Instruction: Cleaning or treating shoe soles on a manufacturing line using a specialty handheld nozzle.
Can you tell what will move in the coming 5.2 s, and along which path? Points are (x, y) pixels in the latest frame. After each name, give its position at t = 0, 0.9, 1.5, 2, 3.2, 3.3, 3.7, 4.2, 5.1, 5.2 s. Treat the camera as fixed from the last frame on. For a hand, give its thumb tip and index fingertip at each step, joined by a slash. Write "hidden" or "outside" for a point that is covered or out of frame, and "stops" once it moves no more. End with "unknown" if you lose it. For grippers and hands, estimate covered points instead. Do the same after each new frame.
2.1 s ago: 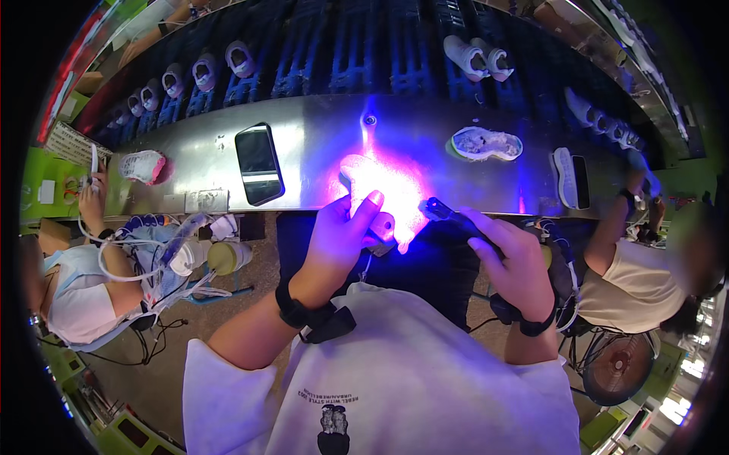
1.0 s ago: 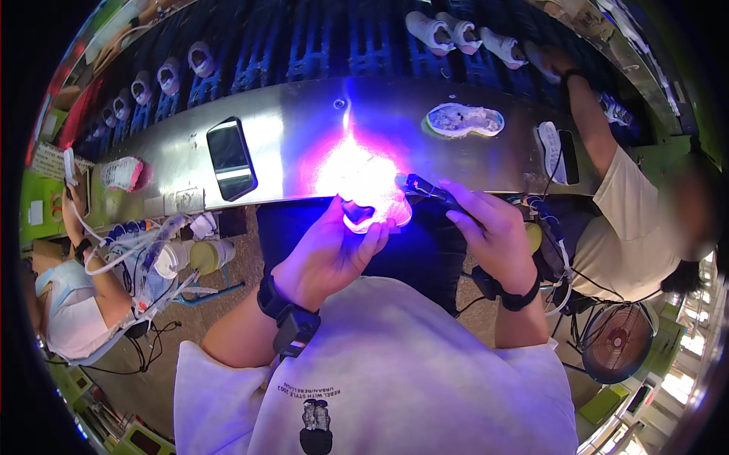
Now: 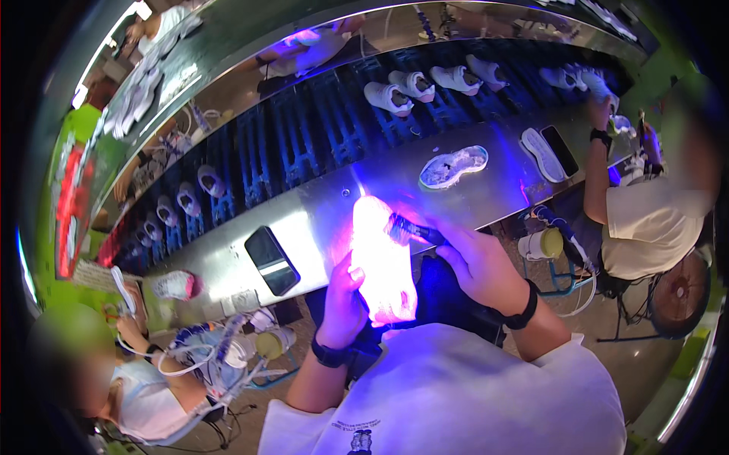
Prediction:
black brush nozzle with hose: (419, 232) (497, 219) (476, 194) (494, 221) (500, 226) (502, 223) (544, 193) (523, 210) (498, 216) (498, 217)
small white shoe: (383, 259) (264, 152) (249, 168) stops
left hand: (358, 271)/(380, 248) (268, 144)/(252, 149) (374, 192)/(373, 187) (465, 237)/(463, 226) (463, 230)/(459, 228) (461, 228)/(458, 227) (440, 198)/(437, 196) (437, 175)/(432, 170) (479, 226)/(476, 217) (478, 229)/(473, 220)
right hand: (439, 252)/(429, 214) (499, 242)/(497, 219) (487, 216)/(483, 192) (506, 252)/(500, 222) (509, 258)/(507, 227) (511, 256)/(508, 225) (546, 222)/(549, 197) (528, 235)/(530, 213) (509, 246)/(504, 220) (506, 249)/(504, 220)

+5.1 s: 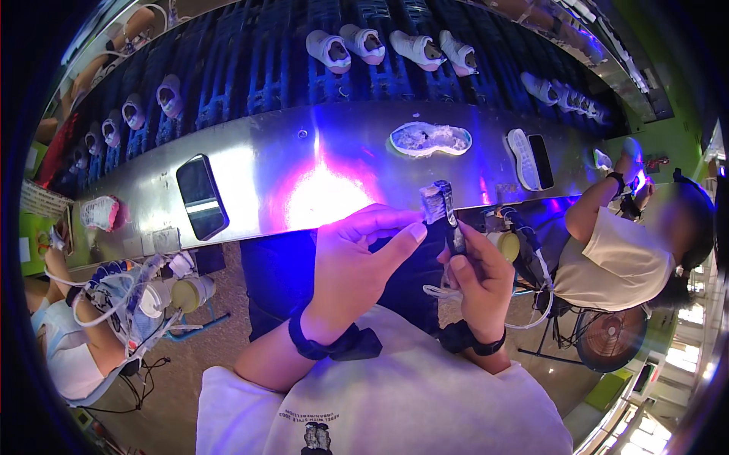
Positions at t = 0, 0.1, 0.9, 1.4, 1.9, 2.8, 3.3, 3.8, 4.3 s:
black brush nozzle with hose: (450, 216) (449, 218) (444, 223) (445, 224) (444, 220) (451, 219) (455, 216) (453, 214) (473, 210)
left hand: (419, 227)/(418, 212) (417, 230)/(414, 215) (420, 220)/(415, 215) (420, 218)/(416, 213) (412, 213)/(409, 210) (427, 211)/(423, 201) (431, 206)/(430, 204) (423, 199)/(420, 196) (448, 212)/(441, 199)
right hand: (453, 258)/(455, 223) (449, 260)/(456, 223) (443, 259)/(455, 227) (445, 259)/(454, 231) (447, 258)/(451, 227) (446, 250)/(457, 221) (461, 254)/(460, 223) (461, 250)/(459, 222) (478, 243)/(474, 217)

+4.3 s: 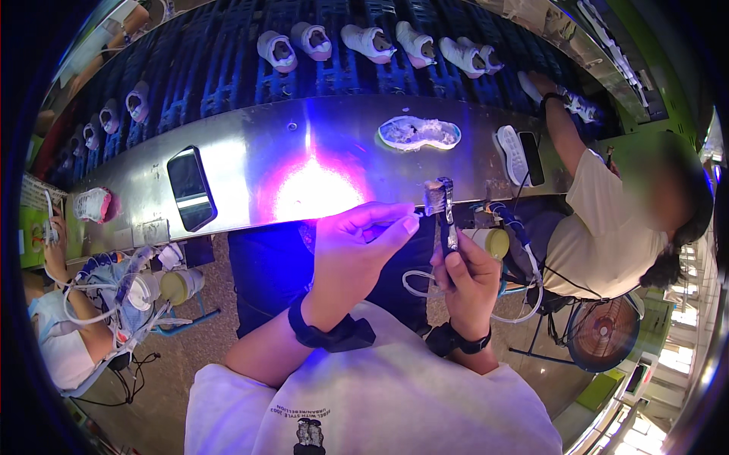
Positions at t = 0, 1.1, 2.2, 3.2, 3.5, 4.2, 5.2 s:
black brush nozzle with hose: (447, 215) (473, 209) (450, 208) (457, 195) (452, 197) (444, 199) (421, 225)
small white shoe: (311, 41) (311, 41) (311, 41) (287, 51) (320, 73) (351, 178) (382, 204)
left hand: (411, 221)/(406, 204) (389, 140)/(394, 127) (421, 206)/(422, 200) (299, 64)/(293, 32) (311, 103)/(320, 68) (346, 208)/(335, 150) (349, 224)/(372, 210)
right hand: (449, 253)/(448, 223) (478, 236)/(478, 215) (460, 240)/(458, 210) (453, 214)/(458, 195) (447, 214)/(451, 195) (447, 222)/(448, 192) (430, 246)/(427, 217)

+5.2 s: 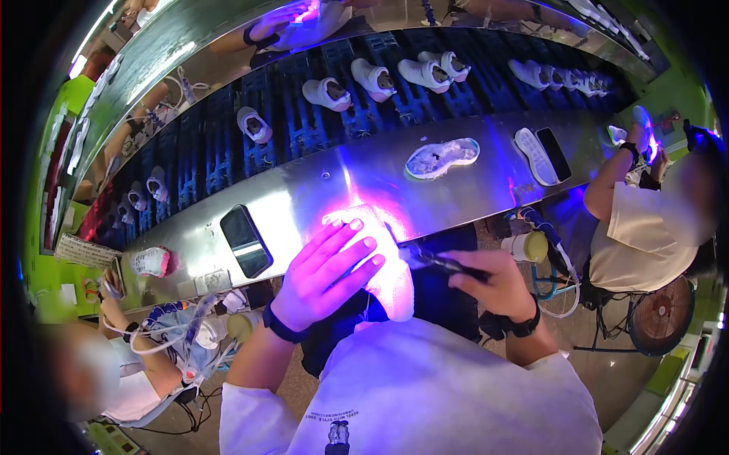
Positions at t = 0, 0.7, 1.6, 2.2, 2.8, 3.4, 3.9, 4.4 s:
black brush nozzle with hose: (439, 262) (437, 245) (426, 253) (438, 226) (430, 237) (420, 245) (442, 255) (406, 244)
small white shoe: (379, 259) (376, 236) (346, 256) (378, 249) (358, 262) (366, 251) (366, 234) (344, 256)
left hand: (363, 275)/(380, 261) (351, 251)/(369, 227) (347, 275)/(347, 238) (391, 286)/(374, 235) (380, 283)/(374, 246) (376, 268)/(365, 243) (379, 241)/(357, 223) (332, 244)/(351, 247)
right hand: (452, 280)/(444, 252) (447, 263)/(436, 240) (448, 269)/(435, 244) (445, 245)/(440, 222) (434, 256)/(427, 233) (432, 263)/(425, 239) (453, 273)/(448, 249) (432, 258)/(422, 232)

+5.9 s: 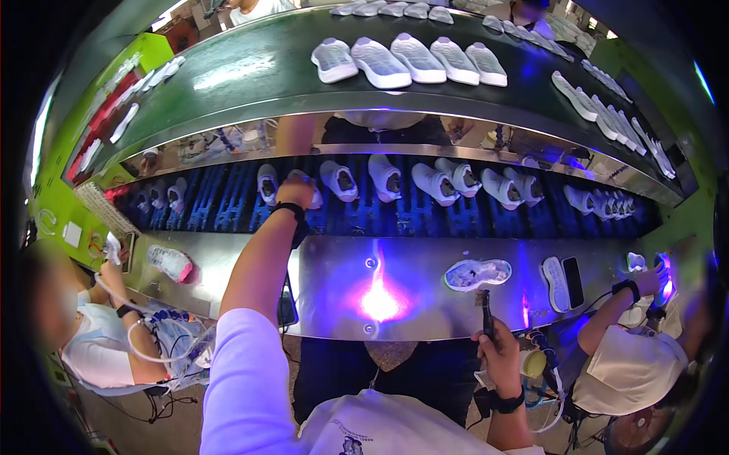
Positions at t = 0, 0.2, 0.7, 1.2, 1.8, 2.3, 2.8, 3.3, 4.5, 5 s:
black brush nozzle with hose: (486, 316) (492, 315) (495, 324) (481, 318) (464, 348) (462, 351) (468, 355) (457, 364) (474, 338) (453, 342)
small white shoe: (304, 189) (305, 192) (307, 203) stops
small white shoe: (385, 177) (385, 177) (381, 178) (403, 303) (417, 390) (441, 381) (452, 365) (421, 363) (427, 350) (415, 355)
left hand: (317, 179)/(299, 180) (335, 180)/(322, 166) (392, 200)/(393, 179) (388, 314)/(385, 280) (392, 367)/(416, 359) (410, 369)/(430, 359) (407, 352)/(434, 345) (392, 354)/(414, 333) (421, 371)/(420, 324) (416, 368)/(415, 340)
right hand: (482, 337)/(486, 317) (484, 332)/(487, 315) (488, 343)/(494, 323) (477, 340)/(485, 314) (467, 366)/(469, 338) (467, 367)/(471, 341) (473, 372)/(472, 347) (460, 382)/(457, 356) (474, 354)/(475, 331) (461, 358)/(458, 335)

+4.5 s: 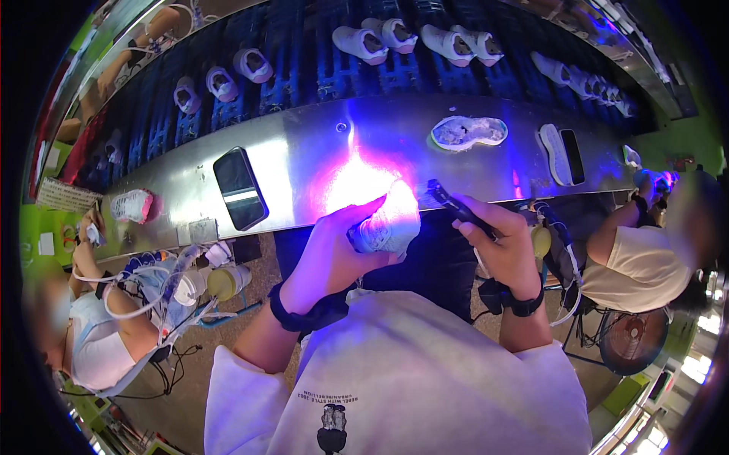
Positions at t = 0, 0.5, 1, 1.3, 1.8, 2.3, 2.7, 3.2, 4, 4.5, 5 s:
black brush nozzle with hose: (457, 208) (431, 216) (447, 206) (453, 229) (452, 231) (433, 208) (448, 209) (429, 188) (500, 192) (493, 184) (481, 181)
small white shoe: (387, 222) (376, 230) (406, 216) (399, 209) (360, 213) (376, 216) (385, 217) (362, 211) (285, 67) stops
small white shoe: (392, 34) (392, 34) (392, 34) (392, 34) (392, 34) (392, 34) (392, 34) (392, 34) (392, 34) (367, 25) (416, 126)
left hand: (395, 259)/(383, 195) (386, 256)/(380, 218) (407, 233)/(402, 221) (403, 223)/(395, 209) (368, 204)/(369, 203) (353, 198)/(378, 209) (365, 211)/(407, 224) (368, 217)/(372, 182) (293, 58)/(273, 66) (382, 57)/(370, 28) (381, 181)/(394, 158)
right hand: (461, 230)/(458, 198) (444, 237)/(435, 205) (458, 228)/(454, 197) (467, 249)/(458, 219) (459, 252)/(451, 218) (466, 228)/(452, 195) (459, 228)/(450, 197) (438, 220)/(435, 181) (493, 212)/(494, 193) (489, 206)/(493, 182) (479, 203)/(481, 178)

